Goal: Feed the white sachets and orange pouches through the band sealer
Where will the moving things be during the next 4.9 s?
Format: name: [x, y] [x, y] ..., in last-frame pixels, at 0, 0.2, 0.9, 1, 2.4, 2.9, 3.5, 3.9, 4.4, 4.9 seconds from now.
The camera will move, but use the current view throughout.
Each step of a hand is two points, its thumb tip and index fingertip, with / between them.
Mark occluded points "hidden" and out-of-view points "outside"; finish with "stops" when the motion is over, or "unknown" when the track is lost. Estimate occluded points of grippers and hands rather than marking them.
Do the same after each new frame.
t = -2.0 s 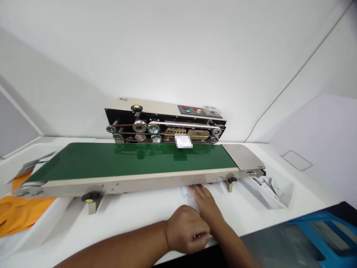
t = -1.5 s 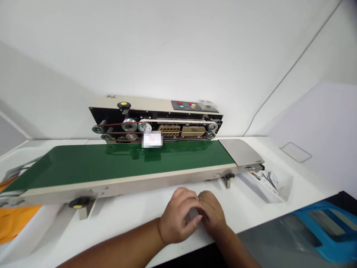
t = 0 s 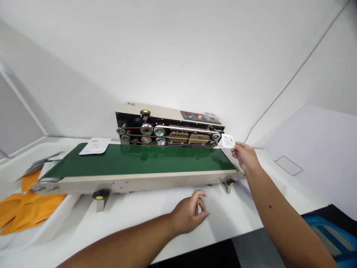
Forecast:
white sachet: [228, 141] [223, 143] [204, 146] [204, 146] [204, 146] [204, 146] [204, 146] [204, 146] hidden hidden
white sachet: hidden hidden hidden hidden hidden hidden [205, 207] [218, 220] [218, 216] [223, 145]
left hand: [206, 215]/[205, 198] [207, 218]/[207, 201] [205, 215]/[207, 202] [205, 217]/[207, 208] [209, 249]/[209, 246] [209, 253]/[209, 249] [209, 214]/[210, 201] [208, 218]/[210, 203] [208, 216]/[206, 206] [207, 215]/[207, 205]

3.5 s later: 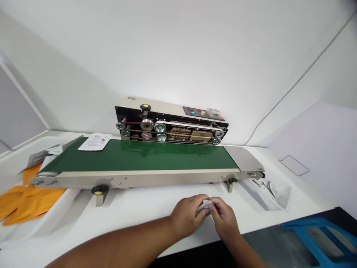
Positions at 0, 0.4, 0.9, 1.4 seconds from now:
white sachet: [205, 205] [218, 219] [219, 216] [226, 142]
right hand: [210, 204]/[207, 206] [216, 209]/[216, 214] [223, 210]/[223, 213] [228, 148]/[228, 147]

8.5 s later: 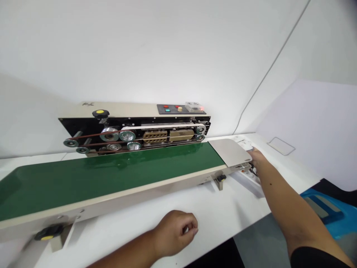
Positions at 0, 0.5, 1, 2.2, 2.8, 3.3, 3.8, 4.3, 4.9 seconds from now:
bunch of white and orange sachets: [245, 145] [252, 146] [259, 144] [202, 207] [197, 210] [184, 198] stops
white sachet with red print: hidden hidden hidden hidden hidden [197, 221] [192, 203] [213, 143] [192, 142]
left hand: [192, 231]/[195, 235] [192, 231]/[195, 234] [192, 231]/[195, 234] [196, 234]/[198, 212] [195, 222]/[199, 205] [192, 213]/[196, 216] [186, 208]/[188, 208] [192, 219]/[192, 214] [200, 240]/[202, 213]
right hand: [241, 148]/[244, 146] [250, 149]/[258, 144] [259, 148]/[269, 145] [216, 217]/[208, 211] [205, 227]/[201, 211] [206, 214]/[202, 211] [200, 212]/[196, 208] [217, 143]/[218, 141] [211, 186]/[207, 176]

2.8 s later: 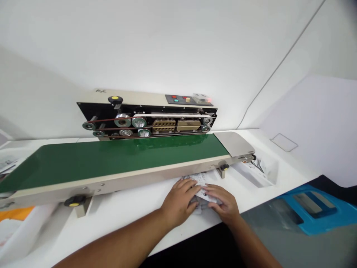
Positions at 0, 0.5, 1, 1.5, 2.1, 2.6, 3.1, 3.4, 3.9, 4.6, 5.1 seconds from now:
bunch of white and orange sachets: [200, 194] [179, 187] stops
white sachet with red print: hidden [202, 200] [197, 184] [218, 133] [198, 132] stops
white sachet with red print: hidden hidden hidden hidden hidden [202, 203] [206, 199] [208, 197] [208, 201] [231, 130] [207, 130]
left hand: [198, 203]/[202, 188] [197, 194]/[200, 197] [192, 189]/[192, 190] [196, 198]/[196, 194] [202, 217]/[204, 195] [200, 213]/[206, 198] [198, 202]/[198, 204] [199, 207]/[202, 206] [198, 204]/[200, 195] [198, 203]/[197, 187] [199, 206]/[200, 193]
right hand: [208, 206]/[204, 193] [209, 195]/[205, 193] [204, 193]/[200, 190] [222, 133]/[223, 132] [214, 172]/[211, 163] [206, 203]/[200, 189] [208, 203]/[201, 192] [211, 195]/[204, 191] [215, 193]/[210, 190] [235, 136]/[235, 133] [213, 134]/[211, 132]

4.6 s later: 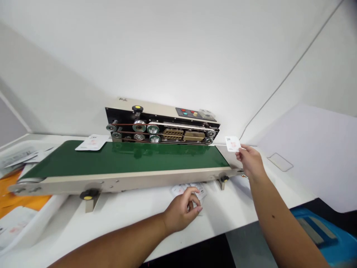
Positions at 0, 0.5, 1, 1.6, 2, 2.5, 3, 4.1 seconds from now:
white sachet with red print: [233, 144] [210, 142] [197, 142] stops
left hand: [199, 210]/[199, 194] [200, 212]/[202, 200] [201, 225]/[203, 201] [196, 211]/[198, 194] [192, 206]/[195, 205] [194, 209]/[197, 210] [195, 208]/[200, 203] [195, 207]/[201, 205]
right hand: [236, 149]/[236, 147] [216, 146]/[214, 143] [207, 211]/[198, 194] [208, 213]/[196, 191] [211, 220]/[195, 197] [211, 216]/[198, 196] [207, 211]/[196, 195] [208, 202]/[209, 191]

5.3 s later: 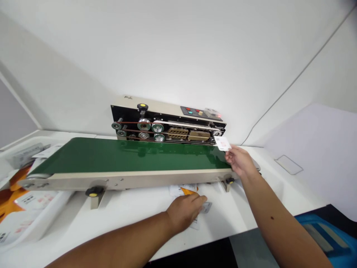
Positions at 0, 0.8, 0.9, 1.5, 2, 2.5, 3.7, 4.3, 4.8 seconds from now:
white sachet with red print: [222, 143] [210, 143] [210, 143] [210, 143] [210, 143] [210, 143] [210, 143] hidden hidden
white sachet with red print: [205, 207] [206, 204] [207, 200] [206, 192] [207, 207] [229, 141] [185, 142] stops
left hand: [199, 209]/[205, 200] [200, 204]/[205, 200] [200, 201]/[202, 200] [198, 196]/[200, 187] [199, 204]/[200, 199] [200, 207]/[202, 197] [202, 218]/[206, 212] [203, 224]/[197, 208] [201, 216]/[194, 208]
right hand: [229, 149]/[228, 148] [231, 157]/[230, 153] [223, 178]/[222, 169] [211, 192]/[212, 181] [212, 205]/[209, 203] [231, 146]/[231, 145] [207, 197]/[203, 192] stops

